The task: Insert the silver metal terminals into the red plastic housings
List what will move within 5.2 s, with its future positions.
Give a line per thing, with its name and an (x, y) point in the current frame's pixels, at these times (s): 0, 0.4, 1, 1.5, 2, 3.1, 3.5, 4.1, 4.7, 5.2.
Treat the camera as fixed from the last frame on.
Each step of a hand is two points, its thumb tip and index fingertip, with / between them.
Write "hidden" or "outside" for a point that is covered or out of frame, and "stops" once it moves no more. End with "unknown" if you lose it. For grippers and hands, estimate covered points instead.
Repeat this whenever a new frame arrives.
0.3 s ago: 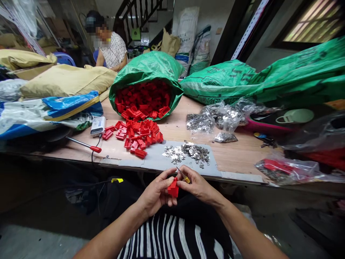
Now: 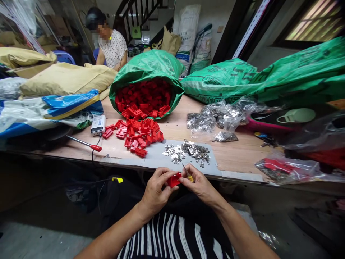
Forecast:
red plastic housing: (174, 180) (174, 181) (172, 180) (172, 180) (170, 182) (163, 171) (166, 171) (165, 171) (162, 164) (162, 164)
small yellow-handled screwdriver: (189, 175) (187, 175) (184, 176) (184, 176) (183, 178) (191, 161) (181, 171) (179, 169) (171, 169) (171, 169)
left hand: (178, 186)/(178, 173) (177, 185)/(177, 174) (176, 185)/(177, 174) (175, 185)/(175, 175) (172, 187)/(172, 177) (165, 174)/(162, 162) (167, 175)/(165, 161) (165, 172)/(163, 160) (164, 169)/(167, 158) (165, 169)/(167, 159)
right hand: (179, 177)/(185, 176) (179, 178)/(181, 175) (175, 178)/(179, 177) (177, 178)/(177, 175) (178, 184)/(177, 178) (183, 160)/(183, 160) (171, 174)/(174, 172) (176, 168)/(175, 170) (173, 169)/(168, 169) (172, 169)/(168, 169)

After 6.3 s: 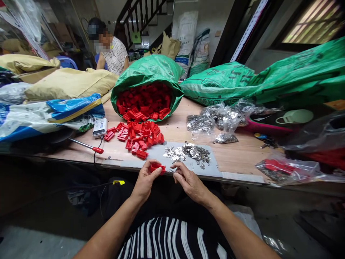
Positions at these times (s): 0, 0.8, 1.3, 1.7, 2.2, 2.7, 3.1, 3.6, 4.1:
red plastic housing: (157, 168) (164, 174) (162, 170) (163, 170) (163, 173) (164, 174) (165, 175) (167, 178) (155, 180)
small yellow-handled screwdriver: (175, 170) (172, 173) (170, 172) (171, 172) (172, 174) (173, 173) (173, 174) (175, 174) (194, 171)
left hand: (161, 168)/(159, 165) (158, 167)/(163, 168) (156, 166)/(161, 165) (156, 167)/(161, 165) (157, 169)/(162, 168) (159, 170)/(164, 168) (159, 170)/(164, 169) (161, 172)/(167, 171) (153, 182)/(155, 177)
right hand: (175, 173)/(170, 168) (171, 177)/(166, 170) (170, 171)/(171, 175) (170, 171)/(171, 176) (171, 174)/(174, 179) (173, 177)/(166, 165) (173, 178)/(165, 166) (175, 173)/(167, 171) (192, 168)/(185, 164)

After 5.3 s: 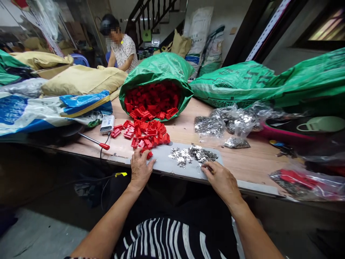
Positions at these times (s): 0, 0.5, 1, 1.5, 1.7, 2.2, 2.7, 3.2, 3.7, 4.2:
red plastic housing: (147, 153) (149, 157) (172, 174) (176, 178) (174, 180) (175, 187) (175, 188) (176, 187) (176, 184) (176, 182)
small yellow-handled screwdriver: (208, 168) (208, 171) (210, 172) (196, 176) (194, 177) (187, 181) (187, 182) (192, 176) (191, 177) (192, 180)
left hand: (153, 159)/(150, 152) (151, 163)/(150, 162) (175, 180)/(169, 177) (176, 182)/(174, 168) (172, 177)/(174, 164) (173, 179)/(181, 173) (175, 181)/(181, 174) (173, 178)/(179, 171) (173, 173)/(180, 171) (178, 187)/(181, 177)
right hand: (204, 167)/(203, 168) (205, 171)/(203, 170) (201, 168)/(202, 168) (187, 176)/(186, 176) (187, 177)/(184, 176) (185, 182)/(180, 182) (184, 182)/(178, 183) (185, 177)/(186, 179) (181, 178)/(186, 179) (181, 180)/(186, 178)

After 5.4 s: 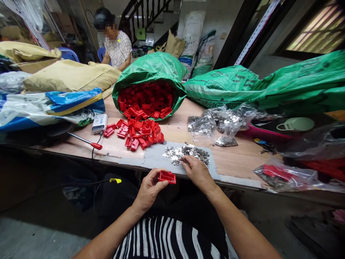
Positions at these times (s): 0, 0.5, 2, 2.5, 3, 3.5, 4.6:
red plastic housing: (167, 177) (164, 174) (164, 174) (163, 170) (161, 164) stops
small yellow-handled screwdriver: (188, 163) (185, 165) (177, 179) (179, 172) (170, 170) (170, 170) (168, 168)
left hand: (168, 180)/(168, 172) (165, 177)/(165, 170) (165, 173)/(164, 160) (166, 173)/(164, 159) (164, 169)/(166, 160) stops
right hand: (183, 162)/(181, 161) (180, 165)/(180, 165) (173, 180)/(168, 182) (176, 173)/(169, 169) (172, 171)/(169, 170) (171, 170)/(168, 170) (170, 169)/(167, 168)

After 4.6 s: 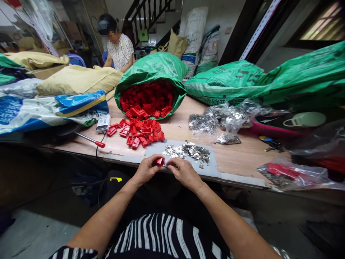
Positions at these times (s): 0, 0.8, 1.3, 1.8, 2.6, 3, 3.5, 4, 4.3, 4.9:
red plastic housing: (160, 161) (160, 162) (160, 162) (160, 164) (160, 162) (161, 170) (164, 173) (163, 176) (163, 177) hidden
small yellow-handled screwdriver: (168, 165) (167, 167) (169, 166) (176, 168) (167, 166) (173, 171) (174, 174) (173, 177) (177, 173) (207, 166)
left hand: (164, 167)/(164, 160) (164, 167)/(165, 160) (164, 167)/(165, 160) (164, 167)/(164, 160) (166, 167)/(165, 159) (160, 163)/(160, 165) (160, 165)/(165, 167) (160, 169)/(165, 169) (162, 170)/(161, 175) (166, 180)/(165, 177)
right hand: (170, 166)/(167, 166) (171, 167)/(167, 167) (170, 164)/(167, 165) (175, 169)/(172, 167) (170, 167)/(167, 166) (172, 173)/(167, 161) (171, 176)/(165, 168) (171, 178)/(164, 171) (177, 171)/(171, 166) (203, 166)/(202, 166)

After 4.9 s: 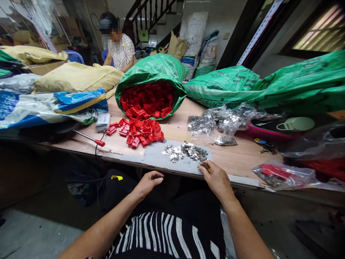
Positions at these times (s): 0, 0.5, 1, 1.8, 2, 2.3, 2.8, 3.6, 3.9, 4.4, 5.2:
red plastic housing: (135, 142) (134, 142) (135, 143) (135, 142) (136, 143) (136, 143) (136, 144) (137, 146) (151, 156) (165, 174) (165, 177)
small yellow-handled screwdriver: (205, 166) (208, 168) (207, 164) (213, 162) (213, 163) (213, 163) (213, 164) (214, 165) (215, 163) (181, 168) (178, 170)
left hand: (166, 179)/(164, 177) (138, 146)/(133, 138) (139, 144)/(135, 141) (135, 145)/(137, 141) (135, 145)/(138, 141) (136, 145)/(138, 141) (137, 145)/(138, 142) (141, 147)/(142, 146) (154, 158)/(151, 151) (168, 177)/(166, 168) (163, 171)/(171, 169)
right hand: (201, 166)/(201, 166) (201, 165)/(202, 166) (200, 160)/(200, 161) (203, 159)/(204, 158) (203, 159)/(204, 158) (203, 159)/(204, 158) (203, 160)/(204, 159) (204, 161)/(204, 160) (204, 159)/(205, 159) (172, 167)/(172, 168) (174, 170)/(170, 170)

